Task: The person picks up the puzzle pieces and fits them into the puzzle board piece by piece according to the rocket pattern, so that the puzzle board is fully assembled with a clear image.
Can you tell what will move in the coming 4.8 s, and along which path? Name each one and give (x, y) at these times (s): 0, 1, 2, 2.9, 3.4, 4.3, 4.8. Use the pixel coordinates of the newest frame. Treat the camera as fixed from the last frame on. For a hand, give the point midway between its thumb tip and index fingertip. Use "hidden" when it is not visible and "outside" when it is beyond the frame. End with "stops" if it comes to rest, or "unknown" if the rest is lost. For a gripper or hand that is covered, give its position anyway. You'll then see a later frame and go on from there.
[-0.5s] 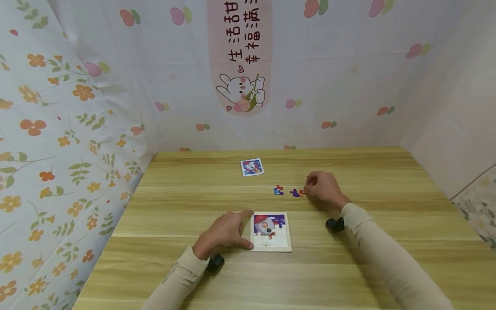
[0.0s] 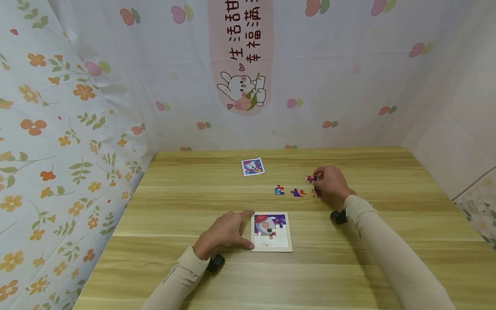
red and purple puzzle piece: (312, 179) (309, 182) (283, 222) (282, 229) stops
right hand: (317, 181) (317, 181) (291, 219) (287, 226) (284, 226) (283, 233) (282, 232)

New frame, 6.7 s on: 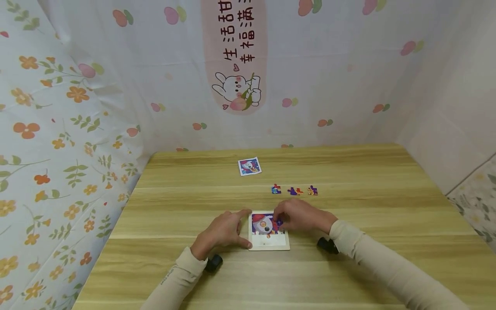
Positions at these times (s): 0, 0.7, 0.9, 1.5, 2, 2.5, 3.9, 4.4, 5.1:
blue puzzle piece: (276, 189) (275, 189) (276, 188) (274, 190) (271, 200) (265, 219) (257, 240) stops
right hand: (279, 227) (281, 193) (280, 190) (280, 191) (275, 195) (270, 216) (258, 235) (259, 235) (270, 227)

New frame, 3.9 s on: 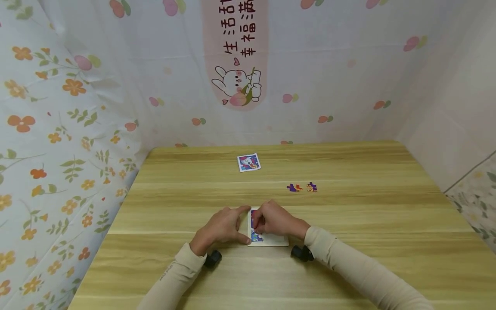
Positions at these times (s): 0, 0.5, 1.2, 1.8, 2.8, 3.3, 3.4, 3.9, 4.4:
purple and orange puzzle piece: hidden hidden hidden (290, 187) (291, 191) (286, 198) (284, 199) (275, 214) (270, 226)
right hand: (258, 231) (259, 232) (270, 224) (294, 197) (299, 191) (292, 196) (291, 197) (281, 211) (276, 224)

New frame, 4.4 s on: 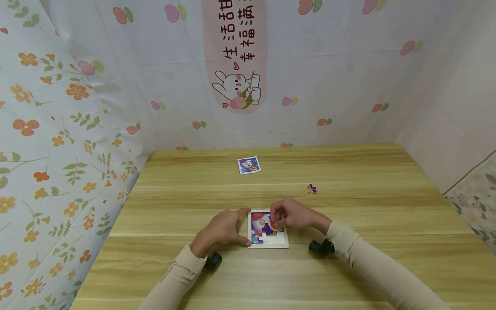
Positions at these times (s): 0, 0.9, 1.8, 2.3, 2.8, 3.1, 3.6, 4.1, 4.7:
purple and orange puzzle piece: (270, 228) (267, 237) stops
yellow and purple puzzle piece: (312, 189) (312, 189) (312, 189) (312, 189) (312, 189) (310, 187) (312, 188) (308, 192) (295, 200)
right hand: (276, 226) (274, 236) (270, 241) (269, 240) (286, 206) (310, 192) (317, 191) (316, 191) (298, 198)

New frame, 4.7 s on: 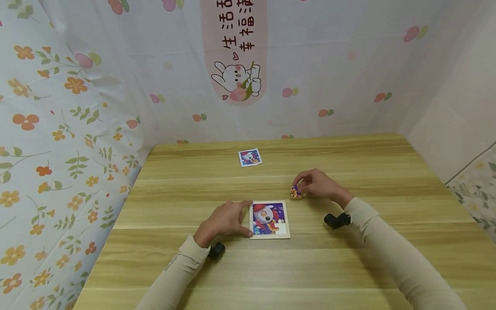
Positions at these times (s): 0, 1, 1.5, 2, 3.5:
yellow and purple puzzle piece: (296, 192) (278, 222) (279, 226) stops
right hand: (300, 190) (282, 216) (282, 221) (284, 223) (280, 229)

